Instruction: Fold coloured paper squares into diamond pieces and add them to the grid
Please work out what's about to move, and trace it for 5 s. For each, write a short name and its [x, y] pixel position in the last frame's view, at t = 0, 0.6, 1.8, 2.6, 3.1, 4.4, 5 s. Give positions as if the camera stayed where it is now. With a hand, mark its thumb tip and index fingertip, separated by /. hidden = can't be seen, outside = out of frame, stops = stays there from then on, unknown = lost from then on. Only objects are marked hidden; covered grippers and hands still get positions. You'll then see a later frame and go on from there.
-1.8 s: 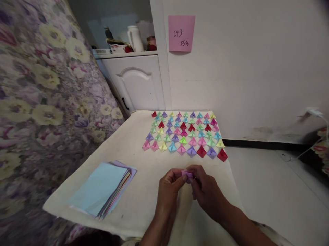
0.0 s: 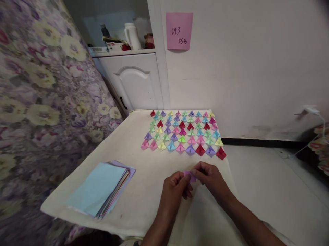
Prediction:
pink folded paper piece: [190, 176] [188, 175] [183, 173] [180, 170] [187, 173] [190, 176] [189, 178]
left hand: [191, 174]/[191, 184] [192, 177]/[192, 185] [185, 177]/[187, 181] [181, 169]/[182, 178] [187, 174]/[187, 185] [189, 175]/[190, 179] [190, 176]/[189, 177]
right hand: [193, 171]/[195, 176] [195, 171]/[193, 169] [193, 179]/[185, 182] [189, 181]/[179, 180] [192, 170]/[191, 167] [191, 172]/[192, 175] [189, 176]/[183, 171]

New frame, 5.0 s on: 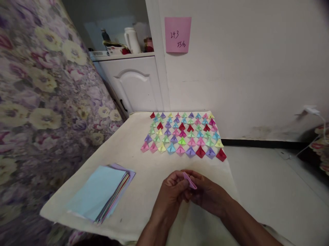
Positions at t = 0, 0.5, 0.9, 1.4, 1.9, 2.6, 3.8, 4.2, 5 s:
left hand: [190, 179]/[189, 180] [190, 179]/[188, 182] [189, 179]/[187, 175] [188, 180]/[190, 177] [184, 177]/[185, 173] [182, 181]/[187, 182] [182, 184]/[187, 184] [188, 183]/[185, 173] [186, 182]/[189, 182]
right hand: [189, 179]/[183, 174] [190, 177]/[190, 178] [190, 178]/[191, 179] [189, 178]/[191, 179] [190, 176]/[192, 176] [189, 179]/[190, 180] [189, 181]/[194, 184] [193, 177]/[195, 178] [192, 179]/[192, 179]

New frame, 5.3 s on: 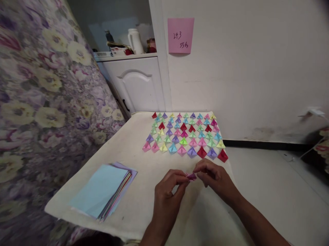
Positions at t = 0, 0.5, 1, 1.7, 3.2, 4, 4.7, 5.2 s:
left hand: [188, 182]/[191, 183] [190, 183]/[194, 185] [188, 183]/[193, 185] [191, 187]/[200, 188] [195, 190]/[204, 186] [189, 188]/[198, 189] [190, 184]/[193, 187] [188, 186]/[193, 188]
right hand: [197, 174]/[195, 174] [197, 172]/[198, 177] [200, 168]/[202, 173] [201, 173]/[198, 174] [203, 177]/[203, 181] [201, 181]/[195, 183] [198, 183]/[196, 188] [199, 184]/[197, 189]

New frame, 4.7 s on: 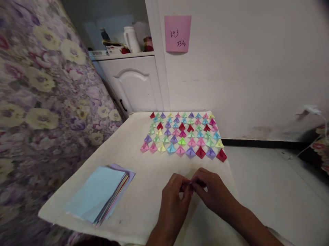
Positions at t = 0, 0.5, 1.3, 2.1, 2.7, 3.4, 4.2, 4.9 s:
left hand: [189, 186]/[192, 188] [187, 187]/[192, 190] [189, 186]/[194, 187] [188, 188]/[191, 189] [185, 185]/[187, 184] [183, 192]/[187, 195] [185, 193]/[189, 196] [180, 195]/[185, 196]
right hand: [197, 185]/[194, 190] [198, 185]/[196, 191] [197, 184]/[195, 189] [198, 186]/[196, 191] [194, 184]/[195, 189] [194, 184]/[195, 189] [192, 187]/[192, 191] [186, 190]/[188, 193]

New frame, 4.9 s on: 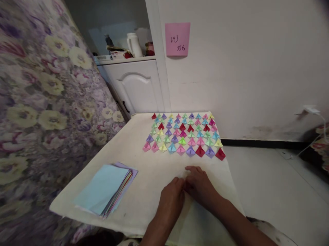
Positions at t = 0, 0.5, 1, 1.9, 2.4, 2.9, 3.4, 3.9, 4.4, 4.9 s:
left hand: [180, 191]/[185, 192] [180, 190]/[186, 191] [181, 190]/[185, 188] [180, 187]/[186, 188] [181, 188]/[184, 188] [183, 189]/[185, 190] [183, 183]/[187, 188] [184, 188]/[186, 186] [184, 182]/[187, 186] [183, 181]/[185, 190]
right hand: [186, 186]/[188, 189] [186, 187]/[188, 189] [189, 188]/[186, 184] [197, 189]/[189, 178] [194, 189]/[187, 178] [192, 187]/[184, 179] [191, 182]/[186, 180] [192, 182]/[186, 181] [190, 179]/[186, 181] [189, 182]/[183, 175]

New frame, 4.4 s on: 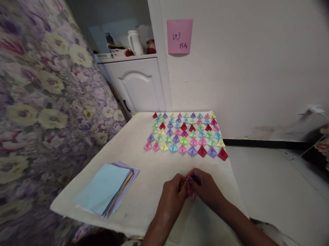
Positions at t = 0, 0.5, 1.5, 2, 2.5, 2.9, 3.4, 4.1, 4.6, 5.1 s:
pink folded paper piece: [190, 188] [188, 188] [188, 190] [185, 186] [183, 182] [184, 184] [186, 180] [184, 179] [186, 181] [187, 183]
left hand: [186, 183]/[190, 187] [185, 181]/[187, 191] [183, 184]/[186, 193] [184, 184]/[187, 192] [180, 183]/[182, 188] [176, 181]/[179, 186] [179, 183]/[185, 187] [186, 188]/[187, 183] [185, 188]/[192, 184] [184, 184]/[188, 188]
right hand: [193, 180]/[188, 182] [191, 182]/[185, 176] [191, 184]/[182, 175] [192, 185]/[184, 173] [186, 185]/[184, 173] [186, 194]/[183, 173] [190, 185]/[184, 173] [191, 184]/[185, 174] [192, 184]/[186, 179] [193, 183]/[191, 187]

